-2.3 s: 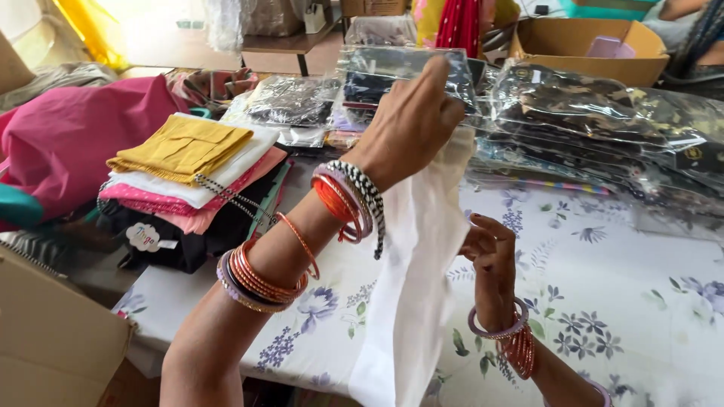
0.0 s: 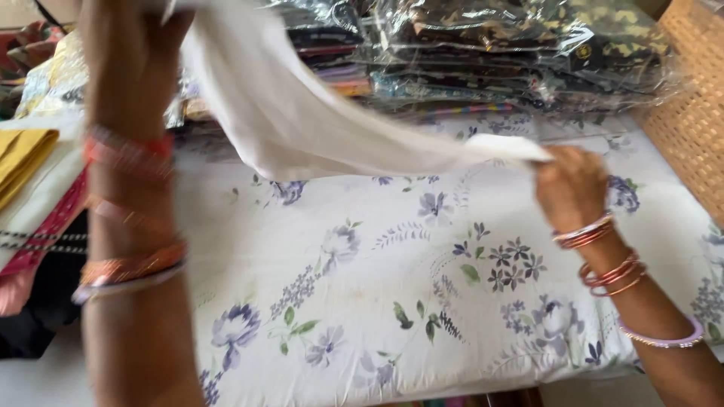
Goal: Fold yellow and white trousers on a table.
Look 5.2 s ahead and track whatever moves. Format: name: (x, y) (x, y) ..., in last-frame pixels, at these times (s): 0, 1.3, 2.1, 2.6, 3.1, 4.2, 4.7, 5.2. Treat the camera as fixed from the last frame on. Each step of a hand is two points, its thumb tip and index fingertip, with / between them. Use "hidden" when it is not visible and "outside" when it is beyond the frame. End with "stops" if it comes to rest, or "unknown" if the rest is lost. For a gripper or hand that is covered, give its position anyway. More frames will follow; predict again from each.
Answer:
white trousers with striped drawstring: (322, 130) (350, 296) (368, 299) (361, 295) (357, 270) (352, 276) (360, 273) (366, 272)
right hand: (530, 172)/(539, 169) (224, 223)/(198, 186) (537, 268)/(541, 247) (542, 256)/(549, 244) (543, 230)/(560, 202) (558, 266)/(579, 224) (568, 273)/(576, 229) (501, 276)/(507, 235)

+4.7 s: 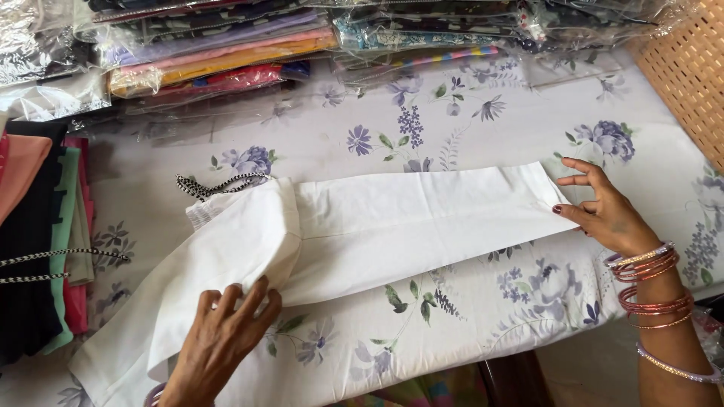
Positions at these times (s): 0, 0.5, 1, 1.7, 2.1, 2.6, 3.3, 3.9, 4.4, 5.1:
white trousers with striped drawstring: (339, 235) (346, 235) (364, 238) (317, 246) (329, 249) (329, 246) (345, 230) (345, 232) (352, 212) (352, 234)
left hand: (234, 321)/(274, 291) (326, 274)/(324, 256) (352, 245)/(333, 193) (276, 193)/(272, 197) (281, 202)/(274, 198) (295, 206)/(287, 207) (285, 218)/(283, 193) (305, 216)/(299, 199) (312, 214)/(313, 218) (332, 232)/(325, 233)
right hand: (558, 211)/(567, 162) (490, 222)/(497, 178) (508, 187)/(521, 147) (352, 267)/(331, 224) (300, 219)/(285, 201) (256, 207)/(230, 185) (440, 214)/(447, 170) (460, 198)/(471, 156) (360, 308)/(323, 276) (288, 352)/(258, 333)

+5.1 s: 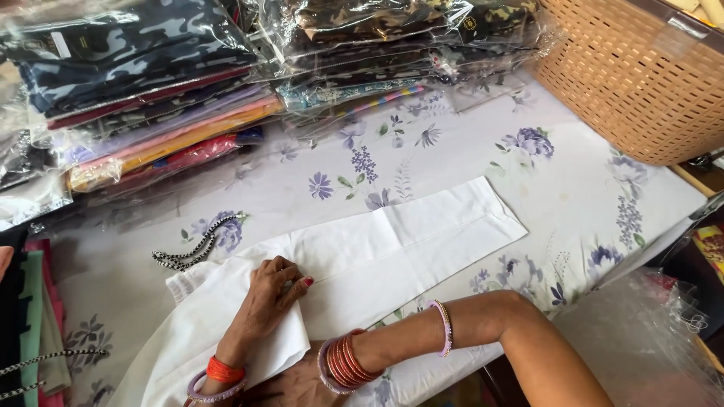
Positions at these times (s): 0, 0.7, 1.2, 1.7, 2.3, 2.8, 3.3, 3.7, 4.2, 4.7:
white trousers with striped drawstring: (328, 283) (333, 286) (305, 292) (302, 298) (313, 293) (328, 288) (334, 275) (340, 268) stops
left hand: (308, 284)/(302, 288) (300, 284)/(299, 280) (156, 346)/(141, 328) outside (126, 392)/(89, 368) (330, 266)/(303, 207) (225, 343)/(199, 317) (226, 349)/(186, 326) (214, 370)/(182, 344) (258, 314)/(234, 281)
right hand: outside (457, 208)/(460, 173) (461, 199)/(459, 168) (461, 201)/(459, 170) (449, 215)/(444, 184) (444, 211)/(399, 219) (459, 196)/(452, 192) (488, 205)/(492, 192) (494, 214)/(500, 195) (496, 213)/(504, 191)

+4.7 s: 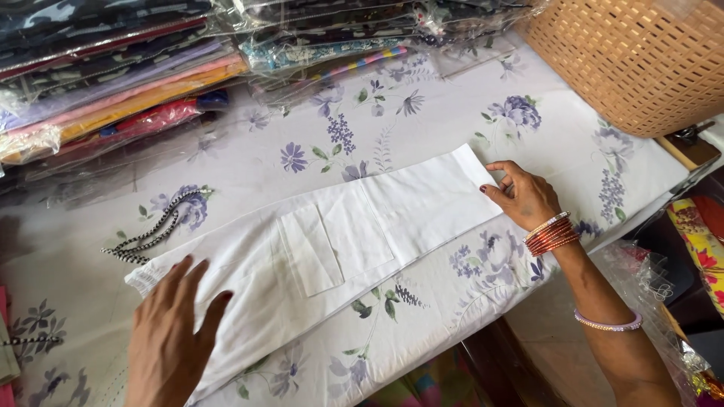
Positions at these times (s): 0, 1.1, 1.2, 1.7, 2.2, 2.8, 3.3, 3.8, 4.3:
white trousers with striped drawstring: (322, 249) (325, 254) (322, 252) (333, 253) (334, 249) (304, 258) (322, 288) (325, 232) (323, 234)
left hand: (227, 299)/(200, 263) (258, 270)/(240, 228) (259, 269)/(240, 227) (286, 323)/(260, 279) (208, 397)/(218, 349) (91, 368)/(88, 340) (23, 364)/(43, 331) (131, 248)/(123, 231) (178, 360)/(125, 339)
right hand: (484, 189)/(494, 166) (444, 181)/(443, 144) (440, 179)/(441, 142) (337, 290)/(314, 246) (471, 187)/(469, 150) (439, 233)/(430, 202) (481, 156)/(480, 149) (447, 152)/(456, 140) (456, 174)/(460, 126)

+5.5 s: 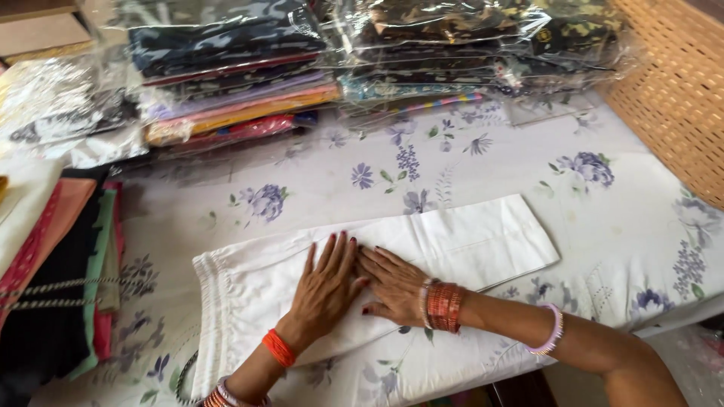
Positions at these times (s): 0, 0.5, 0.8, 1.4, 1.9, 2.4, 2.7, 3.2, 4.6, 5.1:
white trousers with striped drawstring: (368, 271) (368, 272) (377, 266) (382, 268) (367, 274) (376, 273) (378, 272) (379, 274) (375, 273) (381, 259)
left hand: (360, 280)/(347, 242) (288, 272)/(266, 232) (341, 249)/(316, 212) (272, 264)/(257, 225) (390, 315)/(369, 261) (334, 340)/(315, 309) (360, 263)/(349, 228) (271, 261)/(254, 224) (251, 377)/(258, 350) (231, 310)/(226, 288)
right hand: (367, 307)/(359, 253) (501, 216)/(508, 183) (437, 234)/(449, 192) (513, 212)/(523, 180) (390, 295)/(390, 247) (499, 239)/(506, 202) (375, 285)/(371, 242) (493, 197)/(501, 165) (514, 234)/(525, 194) (479, 277)/(470, 236)

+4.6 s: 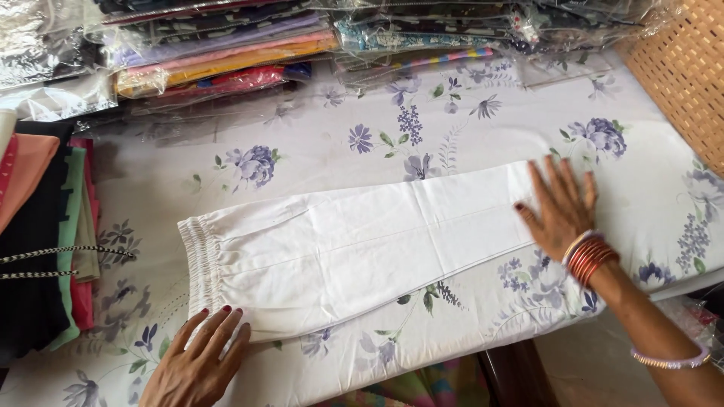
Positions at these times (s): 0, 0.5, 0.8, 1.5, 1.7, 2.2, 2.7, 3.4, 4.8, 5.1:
white trousers with striped drawstring: (368, 246) (373, 233) (369, 269) (353, 234) (366, 237) (361, 235) (366, 231) (362, 232) (353, 237) (352, 230)
left hand: (237, 352)/(244, 324) (212, 287)/(204, 265) (152, 302)/(141, 273) (193, 207)/(186, 196) (226, 208)/(224, 186) (364, 253)/(348, 206) (344, 233)/(328, 196) (262, 211)/(248, 180) (207, 351)/(206, 306) (186, 334)/(203, 305)
right hand: (514, 207)/(529, 163) (475, 251)/(469, 209) (556, 223)/(547, 206) (503, 181)/(505, 181) (499, 185)/(512, 158) (399, 238)/(396, 190) (480, 189)/(491, 152) (373, 216)/(367, 174) (503, 206)/(508, 165) (489, 226)/(488, 180)

